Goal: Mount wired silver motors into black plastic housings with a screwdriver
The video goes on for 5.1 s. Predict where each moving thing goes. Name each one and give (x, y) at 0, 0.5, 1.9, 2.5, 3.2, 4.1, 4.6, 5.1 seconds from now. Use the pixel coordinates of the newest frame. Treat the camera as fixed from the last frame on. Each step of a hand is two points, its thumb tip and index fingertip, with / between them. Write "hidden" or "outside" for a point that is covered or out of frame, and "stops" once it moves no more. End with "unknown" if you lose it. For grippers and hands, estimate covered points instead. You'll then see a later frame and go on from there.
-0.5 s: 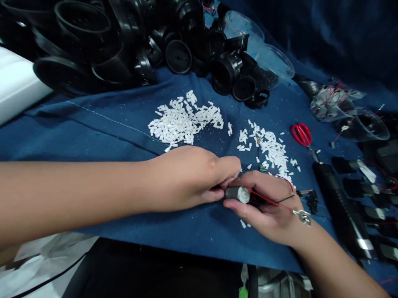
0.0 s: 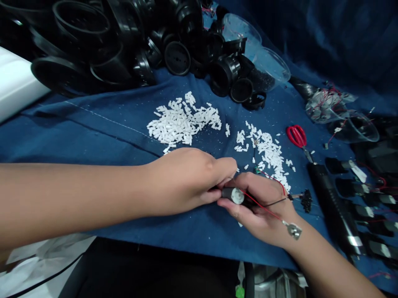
silver motor with wires: (233, 195) (242, 192) hidden hidden (287, 181) (291, 162) (282, 165) (277, 165)
round black plastic housing: hidden hidden hidden hidden hidden (265, 151) (255, 155) (255, 156)
left hand: (216, 189)/(213, 186) (229, 184)/(243, 185) (244, 205)/(235, 209) (235, 229)/(240, 214) (181, 53)/(183, 44) (289, 119)/(274, 140) (279, 127)/(270, 140) (274, 111)/(277, 138)
right hand: (223, 207)/(226, 196) (232, 198)/(243, 196) (226, 189)/(239, 196) (229, 199)/(235, 197) (319, 187)/(277, 163) (287, 177)/(303, 162) (281, 179)/(290, 161) (278, 178)/(287, 162)

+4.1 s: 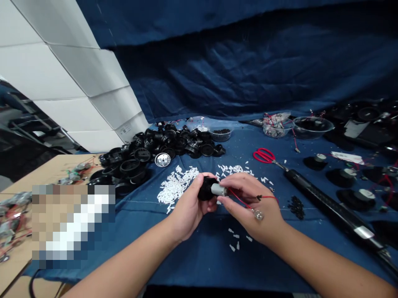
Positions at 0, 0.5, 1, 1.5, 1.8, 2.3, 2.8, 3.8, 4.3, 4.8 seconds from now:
silver motor with wires: (218, 190) (216, 193) (215, 194) (212, 200) (221, 188) hidden hidden hidden hidden hidden
round black plastic housing: (207, 189) (206, 192) (204, 193) (204, 198) (207, 191) (195, 202) (213, 218) (216, 224) (215, 218) (200, 124)
small white plastic shaft tip: hidden hidden hidden hidden hidden (195, 201) (213, 215) (217, 221) (214, 216) (205, 125)
left hand: (204, 172)/(216, 179) (205, 175)/(216, 179) (198, 172)/(217, 177) (199, 175)/(215, 172) (220, 201)/(212, 169) (226, 216)/(197, 186) (246, 238)/(223, 200) (246, 244)/(228, 208) (244, 239)/(225, 201) (228, 157)/(217, 100)
right hand: (223, 198)/(220, 187) (222, 200)/(216, 189) (220, 200)/(217, 190) (217, 207)/(213, 198) (223, 194)/(222, 179) (222, 225)/(232, 235) (221, 214)/(216, 214) (219, 222)/(218, 223) (219, 217)/(214, 219) (309, 211)/(303, 194)

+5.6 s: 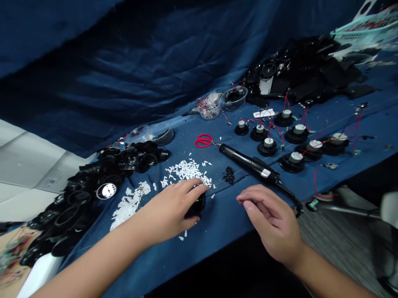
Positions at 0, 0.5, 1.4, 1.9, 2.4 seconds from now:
black electric screwdriver: (250, 164) (255, 167) (294, 176) (295, 178) (275, 186)
left hand: (195, 217)/(210, 190) (235, 164)/(247, 156) (220, 164)/(222, 165) (221, 173)/(225, 173) (182, 195)/(180, 196)
right hand: (246, 204)/(239, 202) (259, 195)/(250, 190) (294, 171)/(294, 162) (294, 174)/(294, 163) (285, 183)/(272, 172)

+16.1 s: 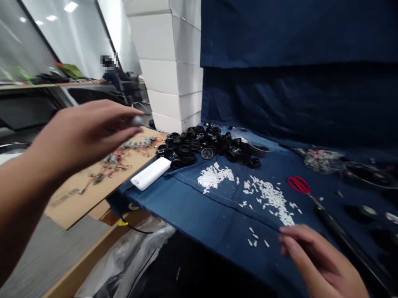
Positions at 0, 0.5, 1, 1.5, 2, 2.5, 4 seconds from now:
silver motor with wires: (136, 121) (220, 155) (284, 181) (280, 192) (274, 191) (274, 192) (249, 215)
left hand: (138, 130)/(139, 118) (255, 184)/(265, 188) (221, 181)/(220, 182) (215, 185)/(215, 188) (214, 184)/(212, 187) (213, 184)/(210, 187) (239, 220)/(235, 221)

